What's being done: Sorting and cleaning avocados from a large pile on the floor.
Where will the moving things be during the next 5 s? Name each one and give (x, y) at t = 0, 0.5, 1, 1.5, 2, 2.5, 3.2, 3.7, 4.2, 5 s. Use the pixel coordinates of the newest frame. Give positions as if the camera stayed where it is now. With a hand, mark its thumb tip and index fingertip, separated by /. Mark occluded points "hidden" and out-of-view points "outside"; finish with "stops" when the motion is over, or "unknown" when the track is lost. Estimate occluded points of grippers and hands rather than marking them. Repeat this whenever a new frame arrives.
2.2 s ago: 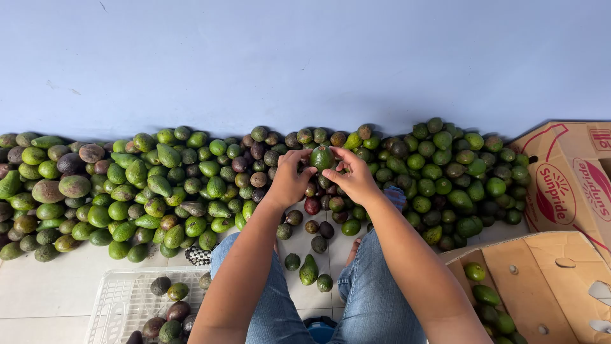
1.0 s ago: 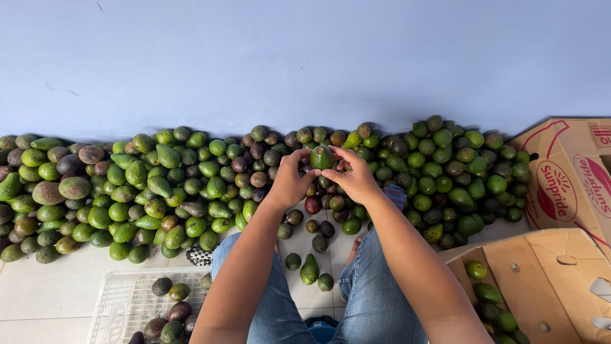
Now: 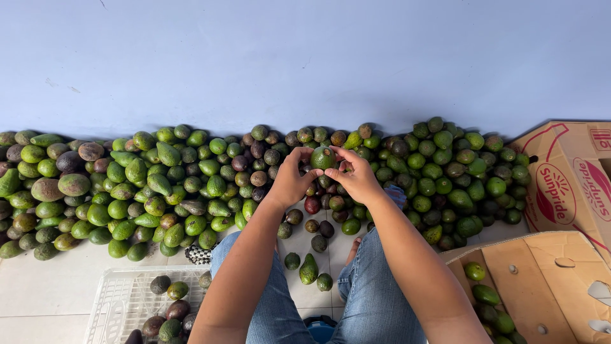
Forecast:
green avocado: (323, 158) (323, 156) (322, 159) (323, 157) (325, 159) (323, 158) (390, 154) (505, 271) outside (496, 325)
left hand: (323, 171)/(313, 152) (319, 166)/(310, 146) (322, 171)/(313, 151) (314, 164)/(309, 155) (321, 169)/(314, 150) (320, 169)/(310, 155) (327, 176)/(322, 160) (323, 180)/(321, 165) (327, 185)/(324, 172) (327, 197)/(327, 184)
right hand: (328, 170)/(332, 148) (334, 162)/(332, 146) (327, 170)/(330, 149) (332, 163)/(328, 150) (326, 171)/(329, 147) (330, 167)/(329, 150) (383, 162)/(390, 149) (495, 267)/(501, 277) outside (429, 238)/(440, 227)

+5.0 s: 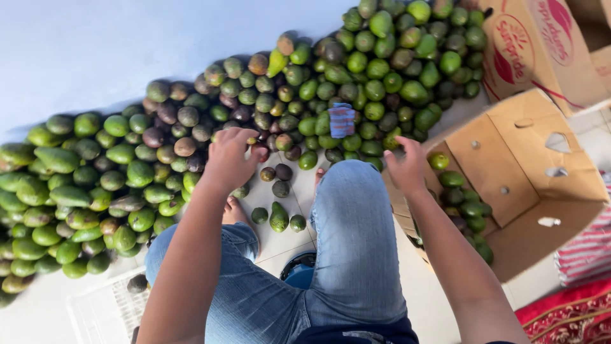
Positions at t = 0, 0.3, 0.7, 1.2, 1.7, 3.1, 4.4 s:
green and purple avocado: (284, 142) (284, 142) (284, 142) (288, 140) (237, 97) (202, 97) (215, 102)
blue striped cloth: (342, 119) (342, 119) (342, 119) (342, 119) (342, 119) (344, 113) (239, 88)
left hand: (261, 152)/(256, 135) (266, 160)/(262, 148) (283, 154)/(275, 143) (293, 147)/(284, 132) (247, 107)/(227, 87) (207, 105)/(185, 88) (222, 115)/(194, 96)
right hand: (388, 152)/(397, 137) (340, 139)/(340, 126) (325, 118)/(326, 111) (327, 116)/(327, 110) (332, 125)/(333, 122) (335, 111)/(345, 106) (239, 103)/(241, 104)

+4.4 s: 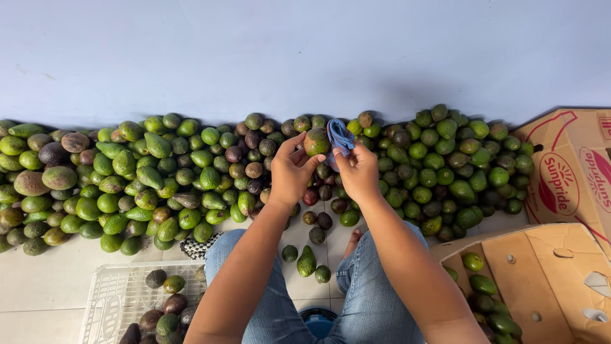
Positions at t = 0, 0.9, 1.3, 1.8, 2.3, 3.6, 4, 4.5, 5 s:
green and purple avocado: (317, 143) (320, 148) (322, 149) (311, 145) (318, 151) (325, 153) (311, 145) (323, 151) (312, 144)
left hand: (323, 154)/(304, 135) (325, 160)/(307, 136) (334, 165)/(307, 136) (318, 154)/(298, 132) (329, 163)/(303, 137) (334, 166)/(311, 135) (321, 157)/(297, 135) (328, 164)/(313, 138) (319, 156)/(298, 132)
right hand: (335, 150)/(337, 151) (341, 151)/(334, 141) (340, 147)/(333, 139) (333, 158)/(332, 148) (338, 151)/(334, 142) (343, 151)/(336, 142) (333, 157)/(332, 146) (344, 152)/(339, 145) (338, 158)/(333, 149)

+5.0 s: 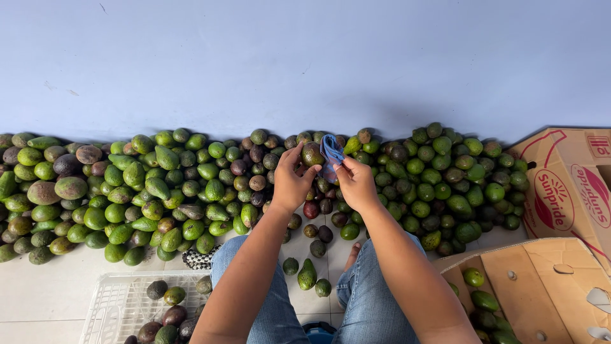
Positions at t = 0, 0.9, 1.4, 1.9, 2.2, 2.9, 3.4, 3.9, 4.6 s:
green and purple avocado: (313, 154) (320, 160) (313, 158) (324, 161) (316, 158) (324, 162) (316, 159) (318, 161) (311, 158)
left hand: (319, 165)/(300, 142) (330, 173)/(307, 147) (321, 168)/(302, 148) (331, 174)/(313, 147) (326, 168)/(304, 145) (327, 173)/(313, 148) (326, 169)/(304, 144) (322, 172)/(308, 146) (324, 169)/(299, 146)
right hand: (338, 168)/(333, 160) (338, 158)/(335, 148) (335, 166)/(329, 151) (341, 160)/(335, 148) (337, 162)/(332, 149) (342, 160)/(337, 148) (338, 162)/(333, 149) (338, 164)/(334, 150) (331, 168)/(327, 155)

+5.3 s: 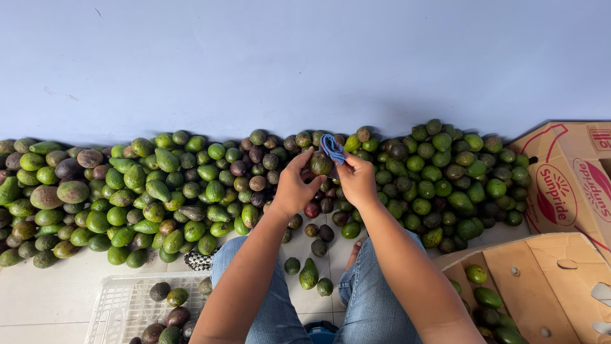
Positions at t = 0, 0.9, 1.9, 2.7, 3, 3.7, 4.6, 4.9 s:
green and purple avocado: (322, 162) (317, 161) (303, 150) (300, 143) (300, 141) (311, 154) (318, 159) (316, 157)
blue striped cloth: (332, 149) (328, 151) (381, 160) (391, 203) (390, 203) hidden (387, 198) (387, 198)
left hand: (325, 176)/(311, 148) (324, 171)/(307, 146) (312, 163)/(290, 136) (309, 155)/(286, 130) (309, 153)/(287, 130) (317, 164)/(300, 141) (306, 168)/(307, 149) (307, 167)/(304, 148)
right hand: (337, 161)/(332, 149) (334, 162)/(329, 149) (387, 158)/(385, 149) (398, 201)/(399, 196) (402, 204)/(404, 194) (338, 170)/(336, 149) (314, 174)/(327, 148) (316, 172)/(329, 147)

